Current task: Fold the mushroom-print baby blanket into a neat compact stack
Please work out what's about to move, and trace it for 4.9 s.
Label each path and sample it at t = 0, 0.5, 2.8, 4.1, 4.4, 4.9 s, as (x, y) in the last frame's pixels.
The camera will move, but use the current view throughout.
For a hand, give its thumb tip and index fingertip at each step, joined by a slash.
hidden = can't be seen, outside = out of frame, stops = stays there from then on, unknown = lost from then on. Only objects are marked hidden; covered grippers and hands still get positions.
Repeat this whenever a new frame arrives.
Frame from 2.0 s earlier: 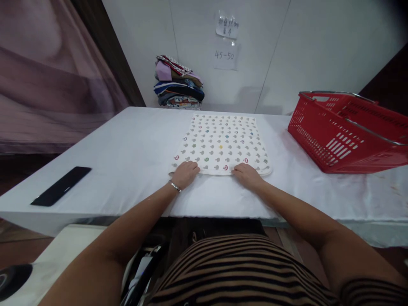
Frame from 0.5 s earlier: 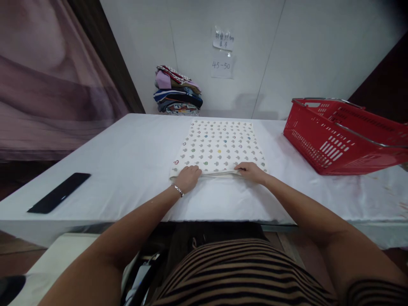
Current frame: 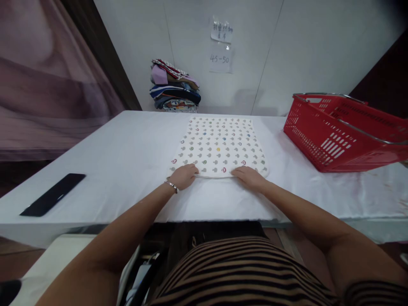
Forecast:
left hand: (193, 176)/(198, 175) (195, 171)/(196, 171) (239, 152)/(236, 147) (245, 131)/(241, 126) (245, 128)/(240, 125) (253, 127)/(248, 123)
right hand: (239, 177)/(231, 174) (253, 169)/(246, 167) (255, 181)/(252, 182) unknown

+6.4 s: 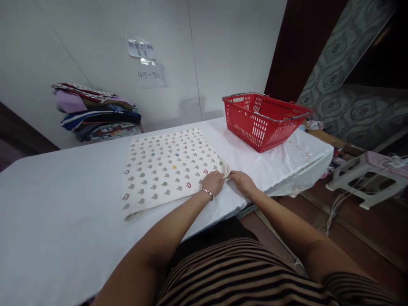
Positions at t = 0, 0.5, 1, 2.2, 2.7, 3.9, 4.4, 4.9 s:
right hand: (232, 179)/(227, 179) (232, 175)/(232, 172) (228, 178)/(229, 178) stops

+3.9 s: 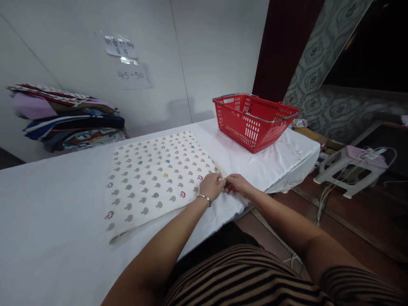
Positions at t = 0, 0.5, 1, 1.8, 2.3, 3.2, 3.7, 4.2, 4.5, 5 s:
left hand: (223, 181)/(221, 181) (222, 179)/(223, 182) (222, 188)/(224, 183) (181, 200)/(190, 196) (191, 202)/(200, 194) (208, 191)/(210, 191) (209, 195)/(209, 192) (207, 197)/(209, 198) (207, 197)/(209, 198) (205, 198)/(210, 194)
right hand: (225, 180)/(225, 183) (225, 180)/(225, 183) (224, 178)/(224, 182) (227, 178)/(227, 177) (227, 179)/(225, 168) (225, 180)/(224, 180) stops

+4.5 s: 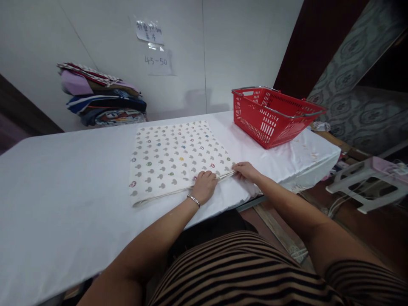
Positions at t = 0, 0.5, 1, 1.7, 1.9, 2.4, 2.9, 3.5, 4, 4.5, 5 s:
left hand: (216, 182)/(217, 183) (214, 182)/(218, 179) (214, 183)/(218, 182) (200, 183)/(202, 182) (192, 189)/(194, 190) (191, 186)/(193, 184) (189, 190)/(190, 193) (190, 191)/(190, 194) (190, 194)/(192, 195) (192, 195)/(194, 195) (191, 195)/(192, 198)
right hand: (233, 169)/(232, 170) (234, 170)/(232, 172) (235, 173)/(231, 171) (218, 177)/(216, 178) (218, 176)/(215, 178) (218, 176)/(217, 178) (218, 179)/(214, 178) (216, 183)/(212, 181) (212, 184)/(208, 181) (206, 188)/(202, 186) (198, 187)/(195, 186)

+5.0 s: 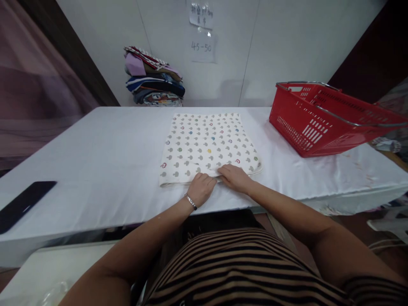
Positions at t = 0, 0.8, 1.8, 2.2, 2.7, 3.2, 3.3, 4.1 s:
left hand: (213, 183)/(213, 185) (211, 182)/(212, 183) (201, 181)/(202, 183) (189, 180)/(190, 182) (173, 181)/(177, 180) (160, 184)/(165, 186) (160, 186)/(163, 188) (148, 188)/(147, 182)

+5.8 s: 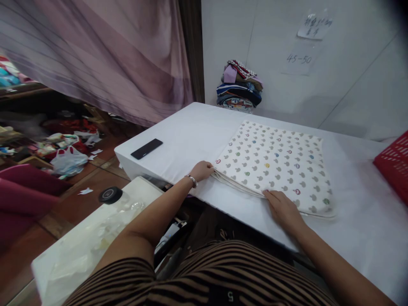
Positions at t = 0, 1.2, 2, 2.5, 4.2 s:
mushroom-print baby blanket: (275, 162) (274, 161) (274, 160) (274, 159) (266, 166)

